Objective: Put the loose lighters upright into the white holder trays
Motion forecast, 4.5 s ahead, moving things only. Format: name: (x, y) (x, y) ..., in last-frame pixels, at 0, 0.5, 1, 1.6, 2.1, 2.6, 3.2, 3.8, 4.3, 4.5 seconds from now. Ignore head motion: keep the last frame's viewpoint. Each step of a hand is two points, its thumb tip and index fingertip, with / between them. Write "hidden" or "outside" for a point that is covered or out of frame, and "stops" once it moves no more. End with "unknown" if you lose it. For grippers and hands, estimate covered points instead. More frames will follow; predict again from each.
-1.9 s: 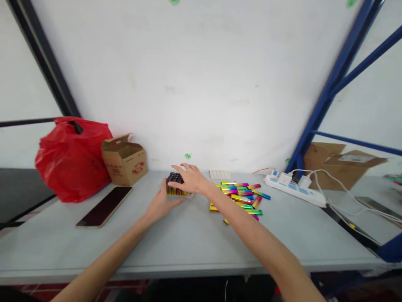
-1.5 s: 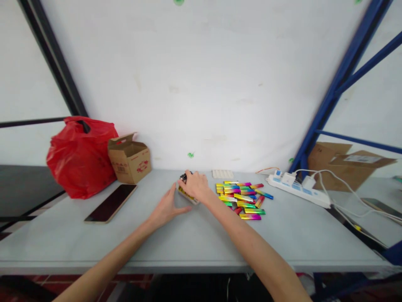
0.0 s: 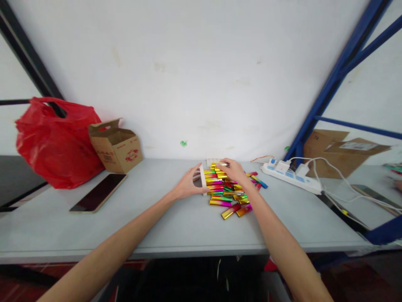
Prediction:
white holder tray: (203, 179) (201, 179) (201, 179) (199, 180) (196, 182) (187, 181) (182, 170) (190, 164) stops
bunch of metallic lighters: (214, 178) (212, 180) (210, 182) (209, 184) (208, 186) hidden hidden hidden hidden hidden
left hand: (209, 190)/(203, 163) (206, 190)/(201, 164) (206, 192)/(202, 165) (204, 192)/(202, 166) (202, 192)/(201, 167) (191, 191)/(193, 166) (182, 175)/(179, 168) (188, 169)/(188, 167) (196, 165)/(197, 161) (206, 166)/(207, 164)
right hand: (218, 165)/(218, 165) (223, 169)/(224, 173) (206, 176)/(203, 175) (204, 177)/(203, 176) (202, 182)/(202, 180) (201, 182)/(201, 181) (203, 176)/(204, 174) (217, 167)/(218, 167) (220, 163)/(221, 165) (222, 162)/(222, 164)

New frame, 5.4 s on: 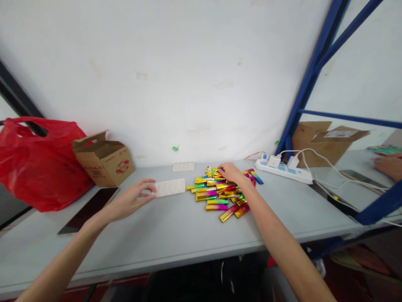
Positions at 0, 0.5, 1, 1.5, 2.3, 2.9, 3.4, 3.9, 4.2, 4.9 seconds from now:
white holder tray: (170, 187) (177, 196) (183, 190) (181, 191) stops
blue and gold lighter: hidden hidden (212, 163) (196, 171) (196, 176) (169, 181) (166, 183) stops
silver and gold lighter: hidden hidden hidden hidden hidden hidden hidden hidden (206, 168) (188, 172)
left hand: (157, 197)/(156, 196) (170, 208)/(173, 193) (176, 202)/(179, 182) (174, 204)/(178, 182) (175, 204)/(178, 180) (178, 205)/(176, 190) (175, 204)/(175, 190) (174, 204)/(166, 196) (175, 204)/(167, 196) (179, 205)/(170, 197)
right hand: (219, 170)/(217, 171) (222, 174)/(218, 171) (214, 164)/(211, 162) (200, 167)/(201, 174) (195, 173)/(202, 181) (174, 180)/(181, 185) (177, 182)/(180, 181) (210, 180)/(212, 181) (208, 172)/(209, 171) (185, 171)/(186, 175)

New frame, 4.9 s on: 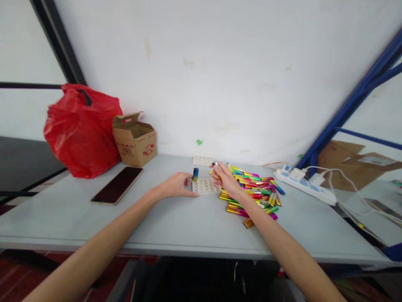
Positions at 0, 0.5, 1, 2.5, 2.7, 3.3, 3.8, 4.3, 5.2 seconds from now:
white holder tray: (207, 185) (206, 185) (206, 186) (197, 187) (195, 193) (209, 191) stops
blue and gold lighter: (195, 174) (195, 174) (195, 174) (186, 171) hidden hidden hidden hidden hidden
silver and gold lighter: (215, 167) (214, 173) (203, 180) (186, 177) (184, 182) (197, 181) stops
pink and gold lighter: hidden hidden hidden hidden hidden (234, 180) (215, 176) (212, 179) (202, 183)
left hand: (198, 196)/(189, 187) (198, 197)/(189, 187) (198, 197)/(190, 186) (185, 197)/(179, 186) (182, 203)/(178, 189) (200, 204)/(191, 190) (201, 202)/(190, 190) (201, 202)/(191, 190) (201, 202)/(196, 188)
right hand: (213, 165)/(211, 169) (209, 172)/(218, 182) (201, 175)/(205, 182) (234, 210)/(235, 209) (233, 210)/(234, 209) (234, 173)/(236, 183) (214, 163)/(213, 171) (209, 168)/(214, 184) (199, 180)/(204, 185)

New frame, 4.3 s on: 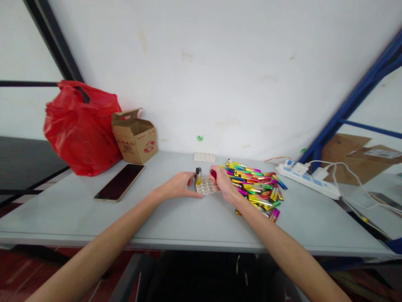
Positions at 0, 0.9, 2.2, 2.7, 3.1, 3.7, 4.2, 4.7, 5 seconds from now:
pink and gold lighter: (214, 174) (203, 178) (200, 179) stops
green and gold lighter: hidden hidden hidden (216, 169) (219, 164) (223, 165) (222, 170) (213, 174) (206, 182)
right hand: (210, 164)/(215, 180) (200, 176)/(205, 181) (230, 170)/(230, 172) (220, 172)/(220, 173) (223, 165)/(222, 167) (226, 154)/(224, 159) (220, 159)/(224, 175) (210, 167)/(209, 175) (200, 178)/(208, 184)

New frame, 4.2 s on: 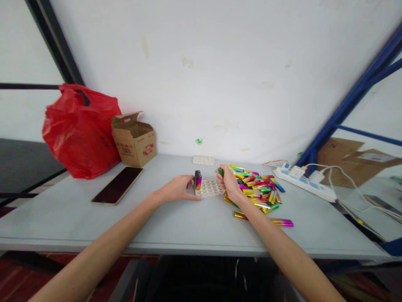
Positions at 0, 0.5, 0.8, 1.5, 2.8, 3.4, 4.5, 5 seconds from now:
green and gold lighter: (221, 173) (212, 177) (205, 185) (197, 185) (197, 185) (197, 184) hidden hidden
purple and gold lighter: hidden hidden hidden hidden (220, 160) (219, 172) (198, 186) (194, 187)
right hand: (219, 162)/(223, 178) (210, 170)/(208, 178) (200, 181)/(207, 187) (217, 182)/(217, 186) (218, 152)/(216, 161) (211, 167)/(215, 178) (196, 189)/(203, 189) (248, 172)/(244, 171)

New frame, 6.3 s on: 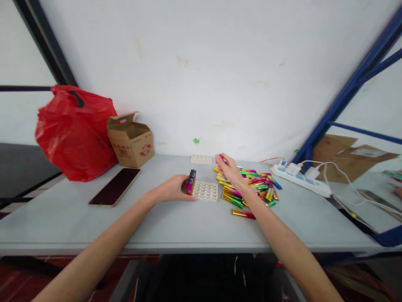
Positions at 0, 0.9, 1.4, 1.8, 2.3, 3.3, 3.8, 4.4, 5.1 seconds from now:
red and gold lighter: (222, 160) (206, 179) (201, 180) stops
green and gold lighter: hidden hidden hidden hidden (240, 170) (227, 167) (221, 168) (204, 180) (200, 182)
right hand: (215, 155)/(219, 164) (203, 173)/(209, 182) (201, 182)/(204, 182) (236, 167)/(233, 165) (241, 173)/(238, 169) (220, 162)/(225, 173) (215, 166)/(216, 174) (201, 179)/(206, 183) (198, 182)/(203, 181)

